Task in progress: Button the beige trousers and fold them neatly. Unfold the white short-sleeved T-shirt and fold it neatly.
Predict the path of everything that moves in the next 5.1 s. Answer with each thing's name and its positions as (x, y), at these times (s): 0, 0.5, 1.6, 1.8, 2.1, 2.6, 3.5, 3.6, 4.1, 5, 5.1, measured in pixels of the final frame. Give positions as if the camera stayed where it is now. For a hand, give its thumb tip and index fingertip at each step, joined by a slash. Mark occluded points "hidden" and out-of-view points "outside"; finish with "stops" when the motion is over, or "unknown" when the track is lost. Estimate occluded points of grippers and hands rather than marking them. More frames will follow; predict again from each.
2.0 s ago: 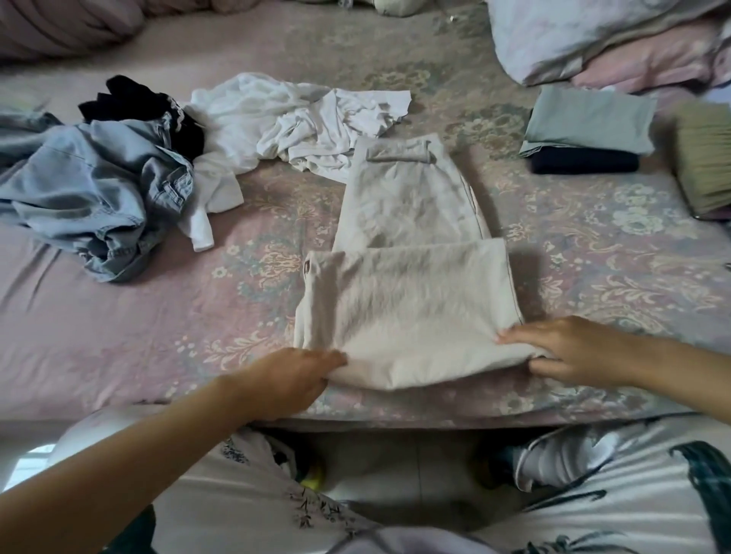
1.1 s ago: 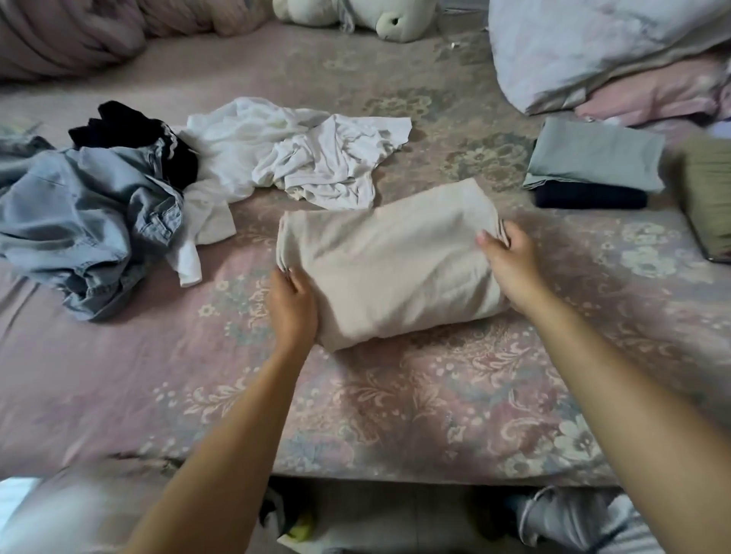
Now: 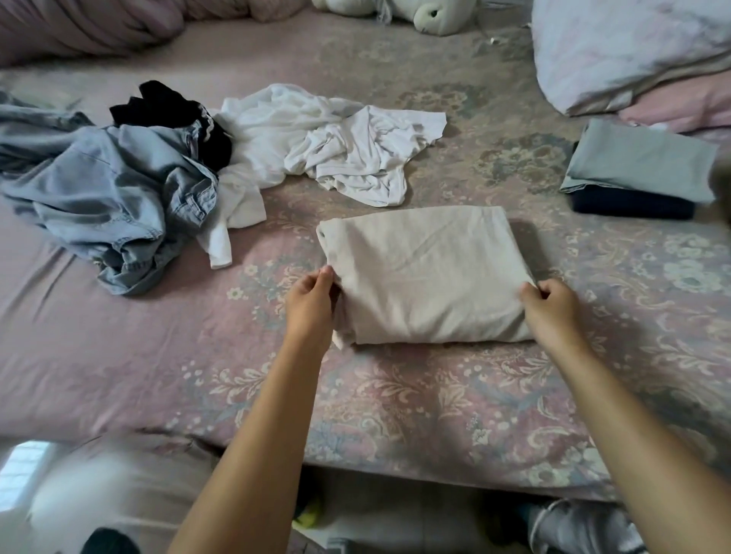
beige trousers: (425, 276) (422, 277) (426, 263) (500, 241) (694, 173) (661, 287) (648, 271) stops
white short-sleeved V-neck T-shirt: (363, 153) (363, 153) (363, 153) (363, 153) (363, 153) (363, 153) (363, 153) (363, 153) (362, 147) (424, 226) (425, 222)
left hand: (328, 279)/(337, 290) (325, 281)/(316, 290) (372, 322)/(427, 287) (421, 256)/(500, 220) (613, 135)/(727, 87) (620, 359)/(669, 334) (357, 268)/(339, 238) (358, 268)/(341, 238) (356, 267)/(341, 241) (382, 221)/(391, 215) (378, 183)/(393, 175)
right hand: (525, 286)/(528, 301) (520, 279)/(525, 297) (492, 305)/(479, 294) (591, 242)/(564, 228) outside outside (434, 240)/(433, 213) (406, 231)/(401, 201) (419, 243)/(408, 235) (464, 270)/(457, 245) (450, 229)/(447, 188)

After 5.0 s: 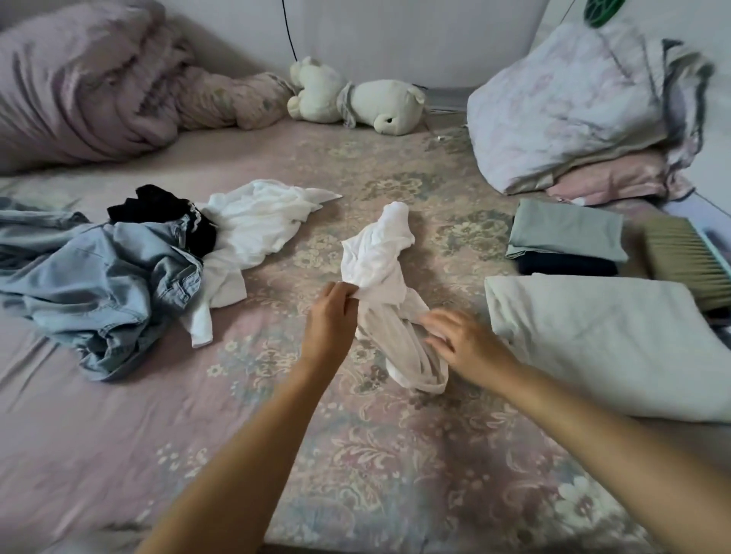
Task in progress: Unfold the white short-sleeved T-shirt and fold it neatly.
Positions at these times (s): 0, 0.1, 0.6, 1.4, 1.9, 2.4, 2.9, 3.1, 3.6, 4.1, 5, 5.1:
white short-sleeved V-neck T-shirt: (386, 297) (386, 294) (326, 236) (356, 184) (356, 207) (370, 211) (364, 226) (404, 212) (452, 162) (467, 130) (351, 111) (337, 113)
left hand: (348, 295)/(355, 289) (340, 266)/(353, 258) (268, 28)/(301, 30) outside outside outside outside (298, 40)/(304, 49) (388, 229)/(372, 204) (368, 135)/(358, 154) outside outside
right hand: (424, 334)/(416, 312) (406, 299)/(401, 265) (323, 119)/(304, 99) outside (363, 7)/(389, 17) outside (417, 28)/(416, 3) outside outside outside outside outside

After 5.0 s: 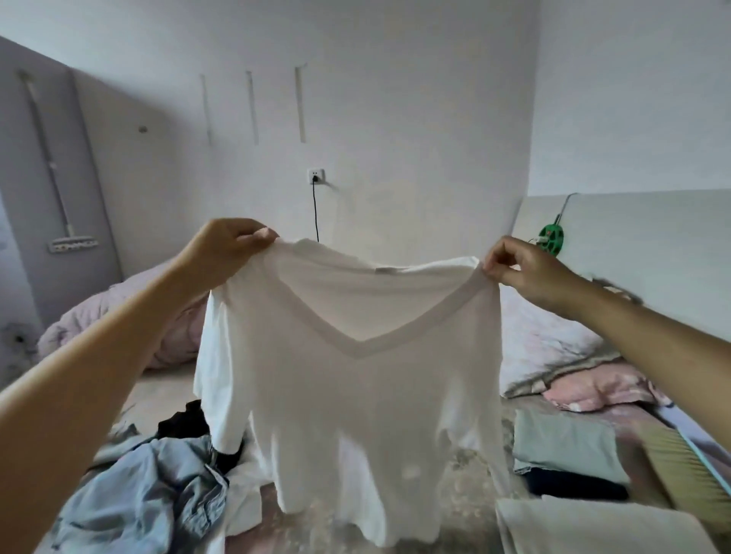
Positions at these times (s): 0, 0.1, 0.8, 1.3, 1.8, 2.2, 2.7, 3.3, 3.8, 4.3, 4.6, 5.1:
white short-sleeved V-neck T-shirt: (360, 388) (350, 393) (359, 386) (361, 383) (330, 385) (339, 441) (362, 515) (379, 531) (377, 537) (369, 545) (370, 539) (370, 528)
left hand: (281, 234)/(279, 250) (282, 238)/(273, 251) (210, 244)/(196, 247) (181, 222)/(175, 227) (92, 179)/(88, 200) (115, 236)/(88, 268) (276, 393)/(263, 398) (303, 433)/(299, 437) (354, 469)/(345, 450) outside outside outside
right hand: (481, 267)/(486, 271) (481, 268)/(488, 271) (474, 218)/(473, 220) (471, 215)/(481, 221) (495, 172)/(490, 186) (473, 223)/(503, 247) (431, 380)/(438, 383) (418, 423)/(421, 422) (389, 461)/(397, 443) outside outside outside

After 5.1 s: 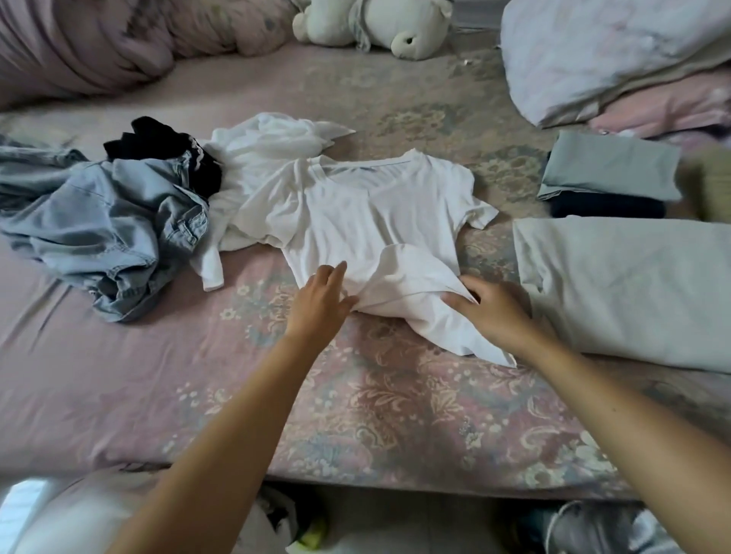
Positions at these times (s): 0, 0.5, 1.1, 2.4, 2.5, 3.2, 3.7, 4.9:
white short-sleeved V-neck T-shirt: (377, 240) (376, 245) (374, 270) (374, 301) (372, 305) (375, 308) (378, 293) (372, 301)
left hand: (354, 295)/(341, 267) (303, 278)/(295, 287) (277, 380)/(277, 349) (228, 419)/(218, 421) (218, 429)/(208, 431) (224, 445)/(222, 436) (361, 379)/(356, 336) (397, 277)/(383, 256)
right hand: (442, 290)/(458, 308) (460, 346)/(463, 334) (496, 378)/(490, 347) (535, 401)/(532, 397) (549, 405)/(541, 397) (550, 404)/(540, 396) (402, 365)/(403, 324) (495, 192)/(509, 182)

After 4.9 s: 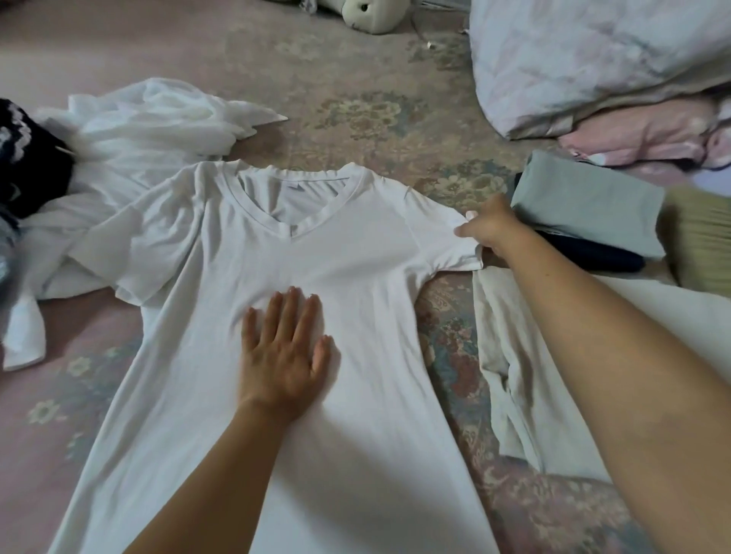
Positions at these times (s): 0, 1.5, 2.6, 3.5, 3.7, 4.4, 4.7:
white short-sleeved V-neck T-shirt: (291, 360) (287, 364) (287, 341) (295, 352) (307, 344) (294, 333) (291, 323)
left hand: (321, 340)/(306, 305) (323, 340)/(308, 303) (474, 247)/(469, 225) (295, 219)/(284, 235) (315, 229)/(286, 229) (278, 207)/(263, 215) (272, 168)/(265, 173)
right hand: (454, 223)/(471, 210) (467, 213)/(460, 199) (498, 187)/(490, 183) (366, 176)/(358, 179) (375, 192)/(379, 189) (366, 177)/(366, 187) (362, 174)/(370, 179)

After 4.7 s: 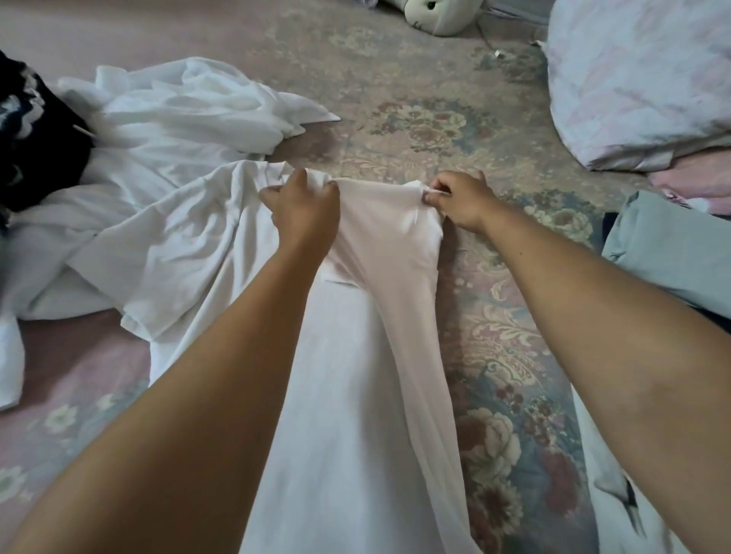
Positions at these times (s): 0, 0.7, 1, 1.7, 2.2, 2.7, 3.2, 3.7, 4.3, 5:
white short-sleeved V-neck T-shirt: (326, 366) (310, 398) (294, 447) (272, 483) (270, 483) (267, 486) (282, 479) (282, 479) (277, 460) (344, 404)
left hand: (329, 178)/(317, 183) (323, 259)/(289, 221) (364, 428)/(352, 408) outside outside outside outside outside (109, 343)/(116, 361) (345, 218)/(346, 227)
right hand: (424, 193)/(432, 200) (430, 274)/(442, 254) (470, 494)/(496, 517) outside outside outside outside outside outside/(287, 535) (347, 533)/(351, 460)

